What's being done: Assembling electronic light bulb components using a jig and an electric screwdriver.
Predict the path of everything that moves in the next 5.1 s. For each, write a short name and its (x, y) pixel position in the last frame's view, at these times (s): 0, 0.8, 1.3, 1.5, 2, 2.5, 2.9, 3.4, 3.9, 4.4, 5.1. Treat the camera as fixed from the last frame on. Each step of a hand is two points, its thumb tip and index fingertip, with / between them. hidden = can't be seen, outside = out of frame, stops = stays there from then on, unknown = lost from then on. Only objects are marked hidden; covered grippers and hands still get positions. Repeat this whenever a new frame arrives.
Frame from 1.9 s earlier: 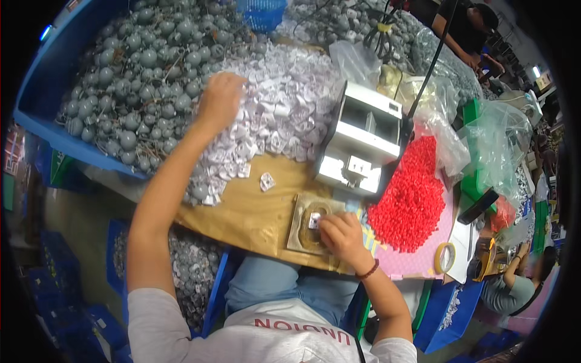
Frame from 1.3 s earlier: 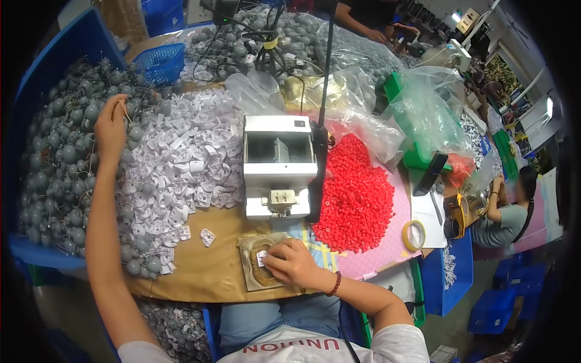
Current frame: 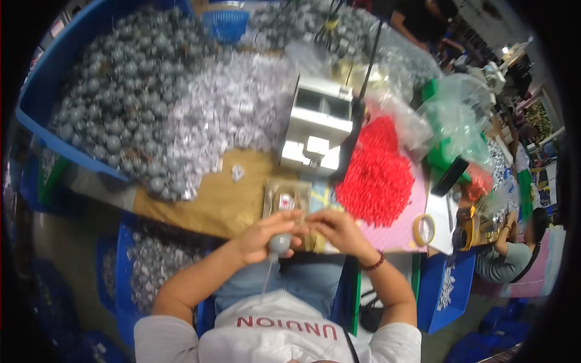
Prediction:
black electric screwdriver: (350, 141) (350, 141) (350, 141) (350, 141) (350, 141) (350, 141) (350, 141) (350, 141) (350, 141) (391, 136) (336, 135)
grey ball with wires: (280, 243) (279, 233) (273, 231) (274, 230) (296, 222) (316, 215) (317, 189) (292, 195) stops
left hand: (291, 225)/(299, 214) (280, 239)/(286, 225) (271, 235)/(278, 220) (272, 235)/(278, 221) (275, 223)/(286, 200) (278, 221)/(288, 201) (277, 221)/(286, 202) (277, 217)/(285, 205) (288, 213)/(292, 192) (285, 208)/(290, 192) (287, 208)/(288, 193)
right hand: (312, 226)/(308, 218) (295, 214)/(289, 202) (296, 216)/(291, 205) (293, 216)/(294, 212) (298, 215)/(290, 205) (321, 220)/(316, 209) (313, 197)/(315, 180) (292, 203)/(292, 184) (355, 149)/(368, 134) (377, 120)/(388, 116) (300, 144)/(311, 134)

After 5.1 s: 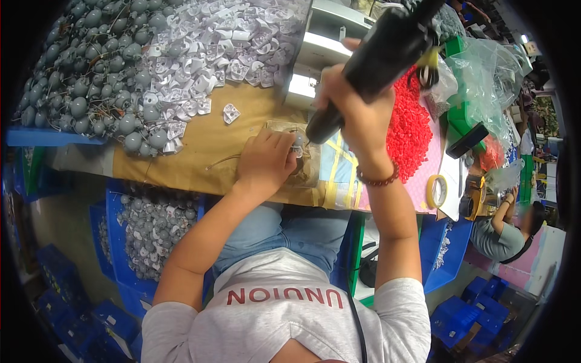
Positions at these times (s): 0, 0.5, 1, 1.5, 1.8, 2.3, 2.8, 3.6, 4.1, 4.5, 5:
black electric screwdriver: (372, 68) (361, 101) (347, 139) (389, 102) (387, 95) (374, 76) stops
white plastic base: (231, 113) (231, 113) (231, 113) (231, 113) (231, 113) (231, 113) (231, 113) (234, 116) (303, 157) (298, 152) (291, 145)
left hand: (291, 156)/(293, 138) (291, 155)/(294, 141) (289, 155)/(292, 141) (290, 152)/(288, 136) (294, 156)/(295, 138) (292, 156)/(293, 140) (292, 155)/(296, 139) (236, 127)/(232, 108) (292, 161)/(298, 150) (289, 160)/(298, 149) (260, 71)/(261, 56)
right hand: (319, 75)/(334, 64) (309, 114)/(332, 77) (294, 143)/(313, 121) (369, 94)/(379, 85) (392, 107)/(402, 97) (306, 133)/(302, 127) (313, 106)/(306, 107) (372, 134)/(370, 126) (377, 132)/(374, 123) (308, 157)/(312, 151) (300, 161)/(297, 151)

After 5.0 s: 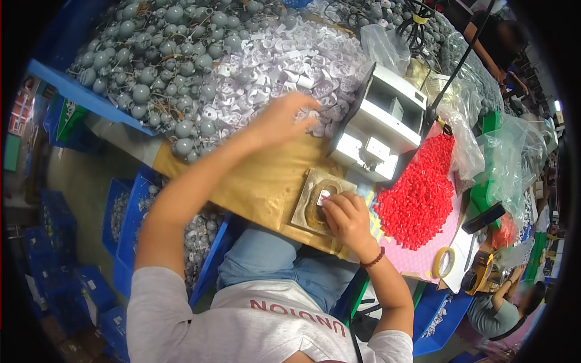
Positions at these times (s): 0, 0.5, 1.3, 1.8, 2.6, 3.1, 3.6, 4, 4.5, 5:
grey ball with wires: hidden hidden (313, 188) (300, 223) (366, 210) (356, 214) (363, 191) (330, 196) (330, 191) (332, 191)
left hand: (314, 123)/(318, 109) (285, 28)/(281, 15) (318, 193)/(336, 174) (307, 236)/(313, 217) (304, 213)/(316, 194) (307, 214)/(324, 200) (307, 214)/(324, 201) (306, 213)/(320, 204) (315, 206)/(325, 193) (321, 202)/(327, 189)
right hand: (327, 212)/(328, 203) (324, 217)/(325, 205) (340, 210)/(343, 186) (331, 214)/(328, 207) (331, 220)/(327, 203) (355, 226)/(357, 217) (356, 198)/(359, 180) (328, 202)/(333, 192) (327, 201)/(341, 180) (403, 143)/(414, 136)

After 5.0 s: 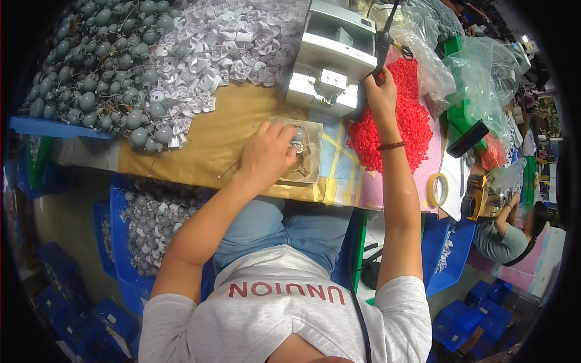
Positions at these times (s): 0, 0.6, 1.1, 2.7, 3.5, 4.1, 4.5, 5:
black electric screwdriver: (375, 71) (397, 37) (363, 77) (384, 92) (371, 78) stops
white plastic base: hidden hidden hidden hidden hidden hidden (207, 86) (243, 135)
left hand: (291, 149)/(293, 134) (291, 151)/(293, 133) (291, 149)/(292, 134) (292, 151)/(293, 133) (293, 151)/(295, 134) (191, 203)/(193, 189) (213, 111)/(216, 102) (235, 147)/(242, 137)
right hand: (363, 74)/(374, 66) (351, 35)/(365, 22) (307, 88)/(325, 60) (389, 95)/(396, 88) (315, 105)/(308, 108) (352, 144)/(353, 139) (350, 148)/(349, 143) (356, 142)/(354, 134)

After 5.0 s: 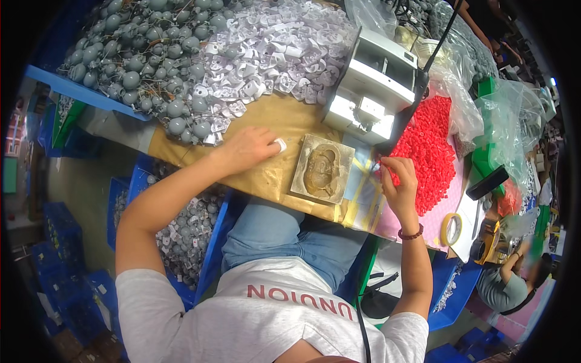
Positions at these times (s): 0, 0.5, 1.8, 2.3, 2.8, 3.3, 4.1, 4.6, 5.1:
grey ball with wires: hidden hidden (304, 7) (302, 172) (308, 175) (315, 173) (362, 161) (330, 156) (330, 156)
white plastic base: (280, 145) (325, 166) (325, 162) (325, 162) (325, 162) (325, 162) (324, 162) (321, 162) (328, 166)
small red plastic insert: (379, 161) (338, 169) (325, 164) (325, 164) hidden hidden hidden hidden hidden
left hand: (269, 155)/(278, 147) (322, 174)/(328, 158) outside (314, 186)/(314, 160) (315, 182)/(313, 162) (308, 181)/(326, 164) (311, 180)/(324, 168) (312, 177)/(318, 170) (322, 171)/(331, 154)
right hand: (384, 171)/(383, 163) (343, 173)/(347, 168) (365, 155)/(367, 138) (334, 179)/(331, 168) (328, 180)/(324, 165) (341, 185)/(334, 171) (354, 169)/(357, 149) (324, 163)/(336, 157) (375, 141)/(386, 127)

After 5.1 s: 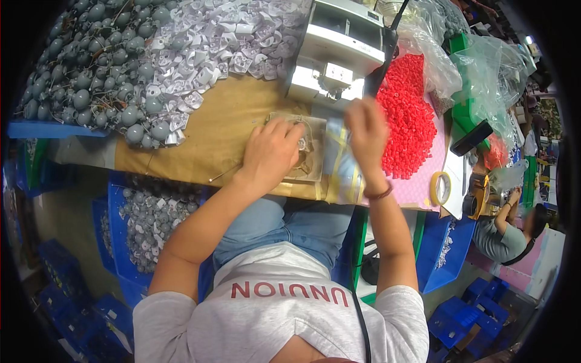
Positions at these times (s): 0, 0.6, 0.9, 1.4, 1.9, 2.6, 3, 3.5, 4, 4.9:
black electric screwdriver: (380, 67) (449, 80) (405, 29) (367, 79) (370, 101) (385, 96) (378, 82) stops
grey ball with wires: (301, 132) (301, 132) (303, 131) hidden hidden (302, 133) (302, 136) (302, 136) (207, 216) hidden
left hand: (295, 150)/(302, 130) (294, 149)/(298, 131) (296, 148)/(299, 129) (296, 147)/(296, 128) (294, 147)/(296, 131) (295, 147)/(297, 127) (295, 148)/(294, 131) (296, 148)/(297, 131) (208, 213)/(215, 188) (243, 146)/(245, 136)
right hand: (348, 109)/(358, 92) (421, 55)/(441, 44) (364, 17)/(379, 10) (310, 85)/(326, 85) (305, 116)/(324, 90) (333, 105)/(352, 81) (374, 110)/(383, 96) (311, 103)/(301, 105) (355, 139)/(354, 135) (360, 145)/(361, 141)

